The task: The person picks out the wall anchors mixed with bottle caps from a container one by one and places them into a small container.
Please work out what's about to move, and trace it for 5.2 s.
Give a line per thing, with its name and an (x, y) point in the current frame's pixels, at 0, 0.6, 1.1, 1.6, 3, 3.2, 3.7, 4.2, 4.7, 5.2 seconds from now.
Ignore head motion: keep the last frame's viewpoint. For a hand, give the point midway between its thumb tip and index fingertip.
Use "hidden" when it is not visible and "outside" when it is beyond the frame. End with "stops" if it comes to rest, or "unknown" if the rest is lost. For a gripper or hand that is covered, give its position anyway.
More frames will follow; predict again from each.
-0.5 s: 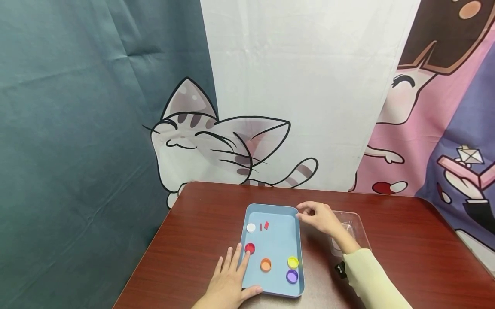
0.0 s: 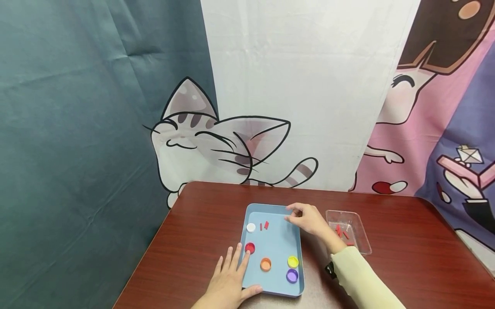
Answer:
red wall anchor: (268, 226) (268, 226) (268, 226) (268, 225) (269, 224) (269, 223) (271, 222) (277, 218) (286, 216) (297, 214)
right hand: (286, 216) (275, 219) (268, 224) (267, 227) (268, 228) (269, 228) (272, 224) (276, 221) (285, 220) (297, 219)

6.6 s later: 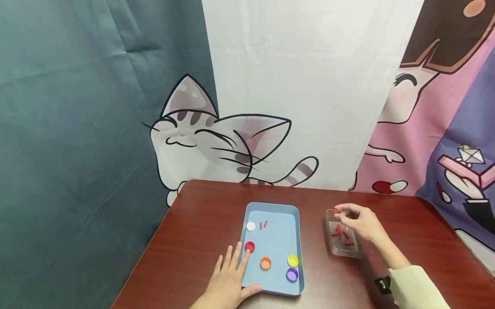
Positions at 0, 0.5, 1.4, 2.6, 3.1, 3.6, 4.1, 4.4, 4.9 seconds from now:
red wall anchor: (336, 211) (348, 216) (356, 214) hidden hidden (347, 228) stops
right hand: (338, 216) (349, 219) (356, 217) (313, 210) (300, 211) (287, 213) (277, 216) (271, 219) (266, 224)

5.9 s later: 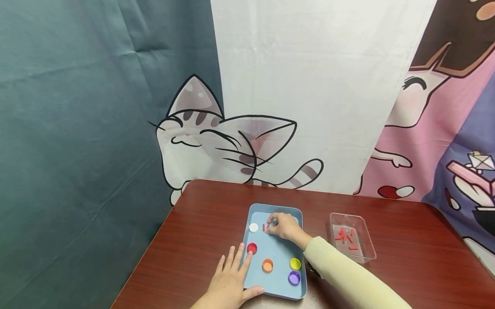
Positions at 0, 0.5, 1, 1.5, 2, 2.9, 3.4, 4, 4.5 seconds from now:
red wall anchor: (268, 226) (269, 225) (276, 218) (287, 219) (304, 217) (339, 219) (343, 218) (339, 245) (339, 245)
right hand: (267, 230) (270, 227) (275, 221) (288, 223) (304, 221) (339, 222) (343, 222) (335, 217) (315, 215)

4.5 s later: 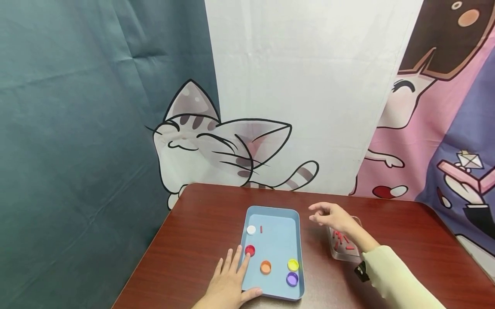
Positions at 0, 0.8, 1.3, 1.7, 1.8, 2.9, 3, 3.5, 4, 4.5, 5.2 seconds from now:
red wall anchor: (261, 229) (261, 229) (261, 229) (261, 229) (261, 229) (261, 229) (261, 229) (264, 228) (281, 219) (300, 220) (335, 222)
right hand: (311, 215) (292, 219) (280, 223) (270, 228) (268, 228) (260, 233) (260, 233) (264, 233) (280, 224) (300, 223) (335, 225)

